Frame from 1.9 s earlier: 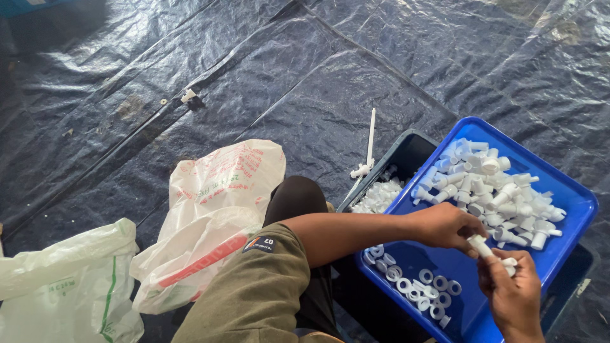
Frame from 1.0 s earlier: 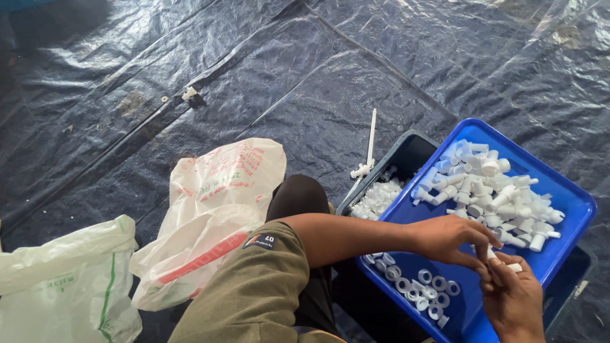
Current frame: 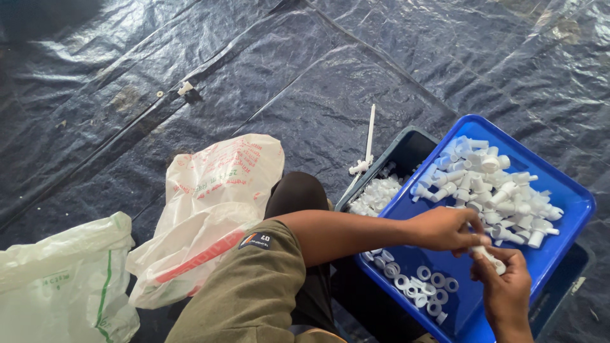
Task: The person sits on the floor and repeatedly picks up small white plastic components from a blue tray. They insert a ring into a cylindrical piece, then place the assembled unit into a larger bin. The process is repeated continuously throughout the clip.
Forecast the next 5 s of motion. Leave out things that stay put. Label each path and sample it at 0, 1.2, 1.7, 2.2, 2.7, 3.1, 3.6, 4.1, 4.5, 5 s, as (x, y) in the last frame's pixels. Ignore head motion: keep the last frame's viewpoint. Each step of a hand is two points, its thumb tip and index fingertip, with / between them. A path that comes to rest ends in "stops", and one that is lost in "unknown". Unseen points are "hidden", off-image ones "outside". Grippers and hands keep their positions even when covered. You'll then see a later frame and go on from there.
white plastic tap body: (489, 258) (476, 255) (481, 260) (484, 260) (477, 256) (476, 262) (486, 260) (489, 266) (475, 266) (493, 266)
left hand: (485, 243)/(476, 237) (468, 252)/(485, 238) (473, 260)/(479, 247) (468, 255)/(479, 240) (470, 258)/(477, 244) (466, 262)/(485, 249) (473, 263)/(486, 245) (476, 269)/(482, 248) (463, 268)/(481, 256) (481, 256)/(482, 247)
right hand: (479, 253)/(486, 251) (477, 254)/(479, 251) (488, 253)/(486, 254) (488, 251)/(486, 253) (478, 257)/(476, 263) (496, 259)/(478, 261) (494, 268)/(494, 258) (483, 273)/(500, 271) (470, 256)/(485, 256) (477, 264)/(509, 264)

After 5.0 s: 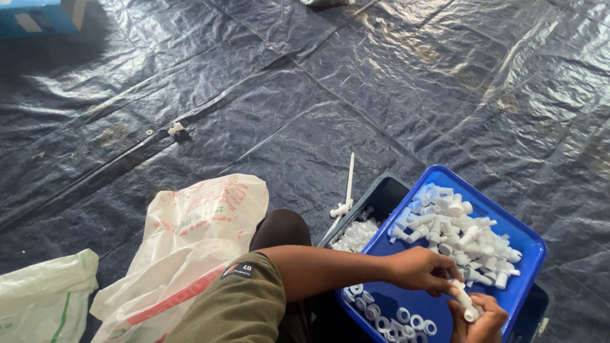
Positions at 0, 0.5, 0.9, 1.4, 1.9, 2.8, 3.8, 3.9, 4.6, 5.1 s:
white plastic tap body: (464, 301) (446, 299) (453, 308) hidden hidden hidden hidden hidden hidden hidden
white plastic tap body: (473, 269) (473, 269) (473, 269) hidden hidden (442, 296) (455, 284) (452, 283) (445, 284) (456, 291)
white plastic ring nut: (456, 288) (441, 291) (448, 298) hidden hidden hidden hidden hidden hidden hidden
left hand: (453, 290)/(454, 282) (437, 307)/(454, 295) (444, 303)/(462, 294) (346, 227)/(345, 228) (364, 230)/(361, 233) (374, 290)/(379, 289) (451, 261)/(436, 261) (452, 259)/(435, 261) (453, 268)/(436, 273) (443, 287)/(443, 278)
right hand: (450, 300)/(478, 300) (469, 311)/(452, 311) (486, 302)/(443, 295) (432, 292)/(441, 269) (431, 294)/(428, 278) (439, 303)/(435, 286) (442, 281)/(455, 272) (440, 279)/(453, 271) (438, 286)/(445, 276) (448, 286)/(448, 282)

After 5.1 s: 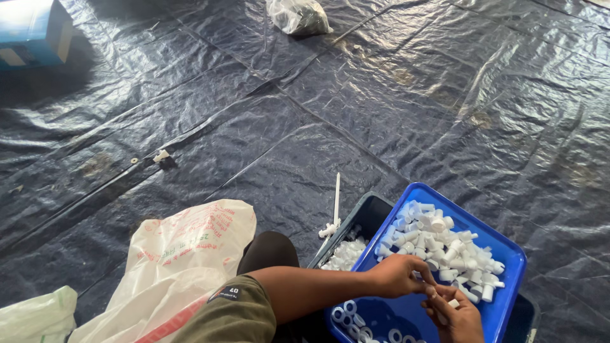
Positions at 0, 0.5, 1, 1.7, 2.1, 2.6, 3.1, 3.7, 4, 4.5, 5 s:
white plastic tap body: (442, 298) (439, 299) (437, 298) (449, 305) (443, 302) (438, 294) (432, 296) (441, 287) (431, 290) (439, 295) (440, 290)
white plastic ring nut: hidden hidden (423, 291) (427, 291) (430, 291) (430, 282) (432, 281) (435, 281) (425, 281) (433, 283) (433, 278)
left hand: (429, 295)/(429, 286) (424, 285)/(421, 282) (424, 301)/(424, 287) (437, 289)/(439, 278) (432, 295)/(439, 285) (428, 289)/(437, 275) (432, 282)/(417, 282) (428, 273)/(428, 262) (425, 288)/(430, 274) (429, 285)/(436, 275) (430, 277)/(434, 270)
right hand: (436, 295)/(435, 291) (425, 299)/(430, 289) (429, 297)/(430, 294) (440, 291)/(440, 291) (442, 291)/(442, 293) (445, 292)/(438, 287) (420, 294)/(432, 286) (442, 295)/(448, 288) (446, 292)/(438, 290) (442, 298)/(445, 293) (442, 298)/(449, 293)

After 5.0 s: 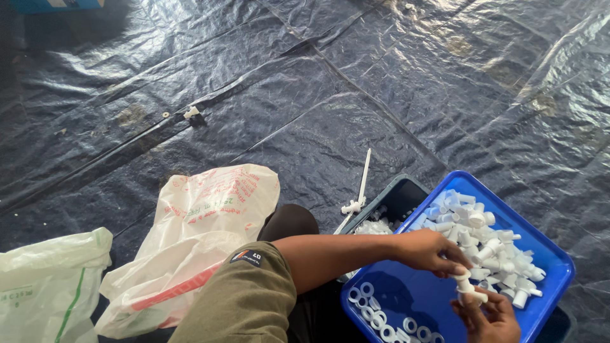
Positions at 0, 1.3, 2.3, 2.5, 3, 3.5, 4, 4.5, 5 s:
white plastic tap body: (468, 289) (469, 301) (464, 292) (462, 292) (456, 284) (389, 207) hidden hidden hidden
white plastic tap body: hidden hidden hidden hidden hidden (446, 256) (446, 256) (441, 281) (449, 296)
white plastic ring nut: (462, 275) (462, 292) (459, 285) (459, 284) (450, 274) (389, 207) hidden hidden hidden
left hand: (462, 275)/(465, 267) (460, 274)/(461, 267) (456, 281)/(458, 270) (452, 287)/(469, 276) (443, 279)/(453, 267) (388, 212)/(389, 201) (386, 285)/(388, 285) (384, 292)/(385, 292) (417, 283)/(412, 278)
right hand: (468, 297)/(476, 293) (456, 300)/(475, 297) (459, 291)/(465, 287) (470, 281)/(449, 281) (450, 296)/(456, 284) (477, 288)/(492, 277) (431, 293)/(437, 264) (433, 298)/(445, 284) (442, 310)/(447, 285)

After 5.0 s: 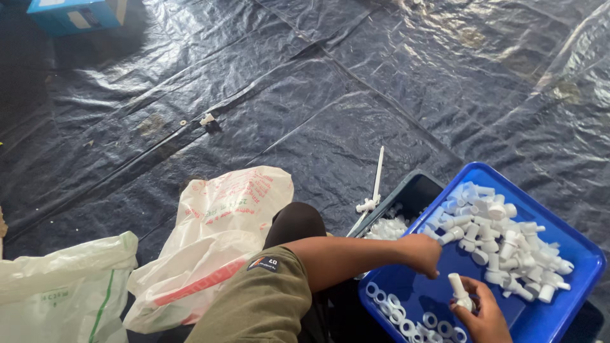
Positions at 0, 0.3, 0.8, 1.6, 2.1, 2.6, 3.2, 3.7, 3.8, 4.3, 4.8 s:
white plastic tap body: (460, 292) (468, 289) (473, 298) (483, 308) (481, 315) (481, 304) (480, 307) (488, 301) (485, 300) (477, 303) (483, 299)
white plastic ring nut: hidden (453, 276) hidden hidden hidden (474, 289) (477, 288) (479, 287) (473, 283) (469, 289) (476, 287)
left hand: (428, 278)/(423, 273) (454, 288)/(441, 276) (475, 284)/(450, 279) (470, 292)/(469, 286) (469, 299)/(476, 294) (466, 293)/(481, 286) (480, 295)/(482, 290) (478, 289)/(482, 278) (474, 281)/(467, 280) (472, 298)/(482, 289) (476, 295)/(487, 279)
right hand: (454, 305)/(460, 281) (458, 303)/(467, 277) (456, 305)/(474, 281) (463, 300)/(463, 294) (474, 300)/(465, 300) (484, 297)/(470, 292) (480, 297)/(471, 284) (477, 296)/(473, 294) (476, 298)/(485, 297) (475, 296)/(466, 295) (481, 293)/(472, 295)

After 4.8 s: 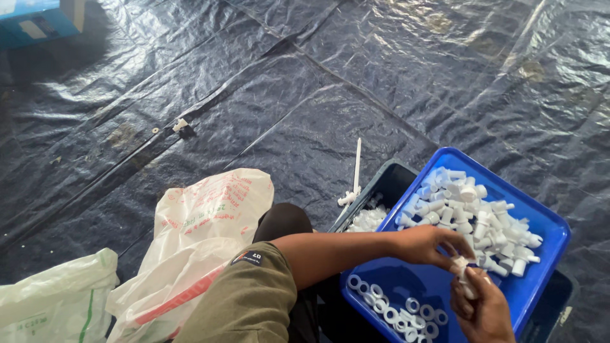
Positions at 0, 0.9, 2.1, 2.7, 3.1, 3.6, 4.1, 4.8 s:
white plastic tap body: (464, 276) (460, 277) (462, 280) (469, 290) (458, 274) hidden hidden hidden
white plastic tap body: (406, 221) (406, 221) (406, 221) (406, 221) (406, 221) (406, 221) (425, 205) (453, 274)
left hand: (459, 273)/(468, 256) (454, 265)/(457, 257) (461, 265)/(454, 264) (460, 285)/(467, 267) (451, 272)/(464, 262) (358, 221)/(356, 208) (400, 301)/(407, 299) (430, 307)/(428, 308)
right hand: (465, 271)/(457, 274) (454, 274)/(469, 271) (458, 274)/(463, 276) (462, 285)/(467, 285) (453, 278)/(457, 274) (442, 278)/(454, 254) (421, 234)/(419, 217) (447, 279)/(456, 273)

